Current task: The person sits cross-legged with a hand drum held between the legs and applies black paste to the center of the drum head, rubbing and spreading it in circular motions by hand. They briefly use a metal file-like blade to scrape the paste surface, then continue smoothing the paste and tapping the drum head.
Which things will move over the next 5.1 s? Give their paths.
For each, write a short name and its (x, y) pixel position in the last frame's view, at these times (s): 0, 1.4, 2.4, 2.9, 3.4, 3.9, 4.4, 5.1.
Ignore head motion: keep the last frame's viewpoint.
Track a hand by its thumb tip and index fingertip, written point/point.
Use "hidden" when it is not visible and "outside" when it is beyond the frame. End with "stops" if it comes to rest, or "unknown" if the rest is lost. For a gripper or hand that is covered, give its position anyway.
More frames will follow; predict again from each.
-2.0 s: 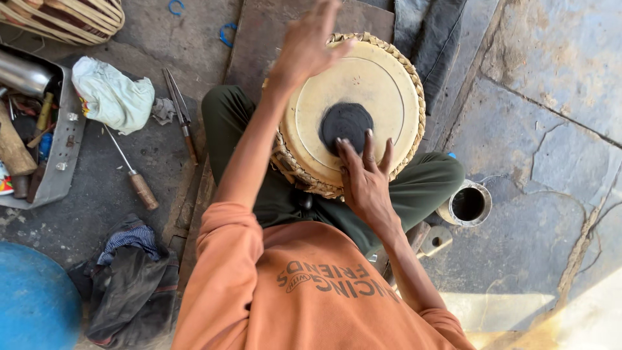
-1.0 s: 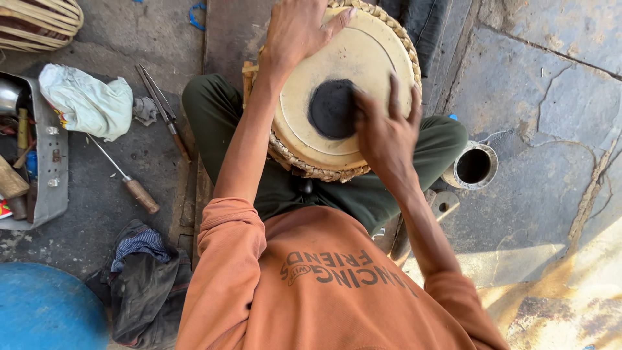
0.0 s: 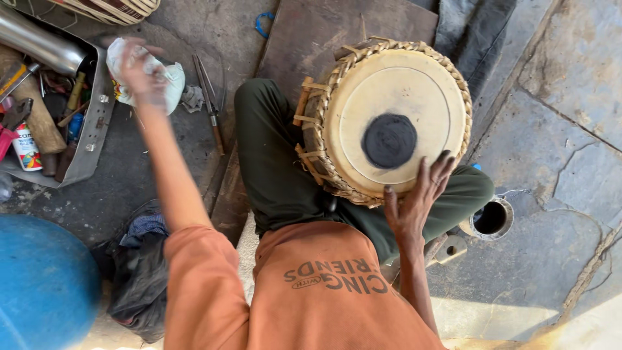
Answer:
flat flexible metal scraper blade: hidden (224, 25) (412, 217) (420, 224) (420, 226) (358, 149) (369, 143) (394, 146)
left hand: (126, 45)/(136, 33) (235, 44)/(227, 34) (382, 197)/(370, 199) (390, 199)/(378, 200) (403, 203)/(384, 195) (398, 184)/(406, 179) (348, 132)/(354, 123) (364, 156)/(367, 139)
right hand: (392, 183)/(429, 159) (407, 177)/(434, 174) (412, 225)/(471, 195) (424, 232)/(484, 221) (429, 250)/(439, 189) (416, 218)/(442, 204) (529, 98)/(528, 83) (420, 168)/(427, 159)

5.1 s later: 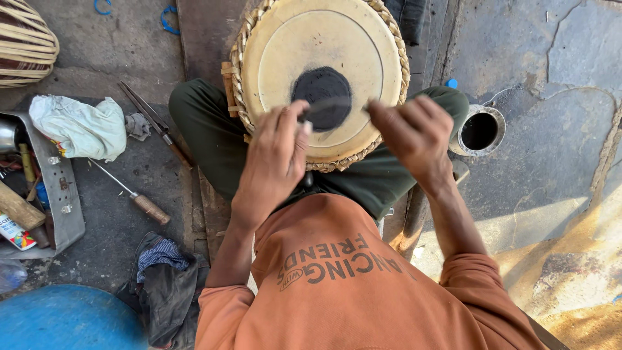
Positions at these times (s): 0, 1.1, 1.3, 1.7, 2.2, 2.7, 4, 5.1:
flat flexible metal scraper blade: (332, 102) (319, 116) (318, 133) (320, 67) (316, 124) (317, 90) (309, 97) (356, 103)
left hand: (305, 125)/(302, 106) (282, 147)/(290, 126) (282, 152)/(293, 129) (278, 117)/(289, 87) (281, 154)/(289, 134) (279, 134)/(290, 113) (296, 157)/(294, 128) (347, 153)/(329, 142)
right hand: (372, 114)/(372, 102) (352, 132)/(346, 119) (352, 136)/(345, 126) (358, 86)/(349, 74) (355, 130)/(346, 123) (360, 97)/(347, 91) (341, 82)/(328, 80) (361, 130)/(357, 128)

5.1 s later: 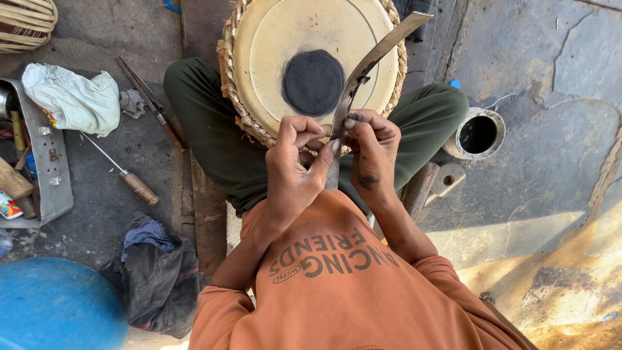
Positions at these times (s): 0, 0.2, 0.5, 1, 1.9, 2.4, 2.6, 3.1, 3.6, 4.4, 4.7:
flat flexible metal scraper blade: (350, 91) (361, 96) (367, 93) (376, 99) (289, 83) (212, 86) (233, 85) hidden hidden hidden outside
left hand: (336, 142)/(319, 128) (344, 146)/(329, 142) (348, 147)/(336, 147) (358, 159)/(348, 159) (295, 135)/(272, 122) (237, 138)/(211, 132) (250, 134)/(225, 127) (251, 18)/(240, 4) outside outside/(253, 0) outside
right hand: (355, 121)/(351, 119) (369, 110)/(365, 109) (377, 99)/(373, 100) (395, 90)/(389, 97) (457, 3)/(440, 14) unknown

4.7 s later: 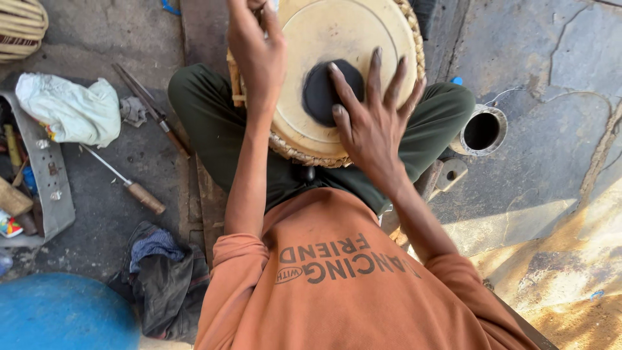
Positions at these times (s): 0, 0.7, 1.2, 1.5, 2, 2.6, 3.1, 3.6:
right hand: (337, 119)/(335, 86) (342, 121)/(346, 88) (342, 115)/(344, 82) (323, 129)/(327, 94) (343, 125)/(346, 93) (346, 123)/(348, 91) (351, 113)/(349, 82) (343, 121)/(343, 85)

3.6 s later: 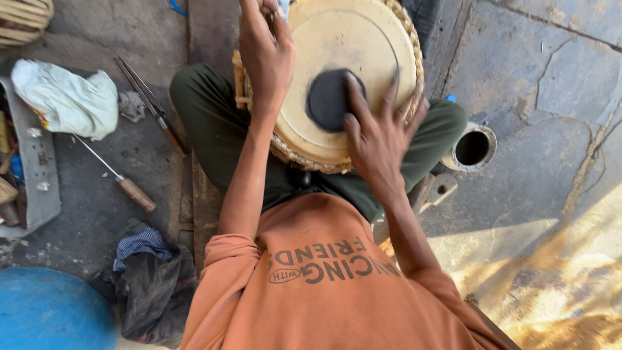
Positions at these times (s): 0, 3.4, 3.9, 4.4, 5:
hand drum with cream head and black center: (332, 80) hidden (326, 86) (322, 74) (315, 69)
right hand: (341, 129)/(344, 94) (334, 155)/(337, 122) (313, 142)/(315, 106) (359, 89)/(382, 64) (425, 82)/(414, 81)

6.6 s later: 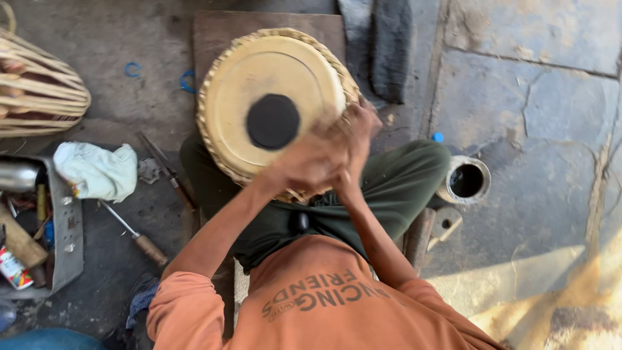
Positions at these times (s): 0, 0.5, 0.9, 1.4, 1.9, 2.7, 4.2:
hand drum with cream head and black center: (277, 112) (299, 112) (295, 116) (295, 117) (291, 115) (295, 114) (335, 122)
left hand: (340, 149)/(339, 128) (366, 151)/(371, 126) (367, 158)/(378, 127) (339, 109)/(343, 73) unknown
right hand: (345, 135)/(362, 114) (369, 140)/(382, 120) (382, 152)/(399, 133) (359, 150)/(372, 136) (353, 146)/(370, 133) (363, 161)/(378, 151) (310, 129)/(303, 103)

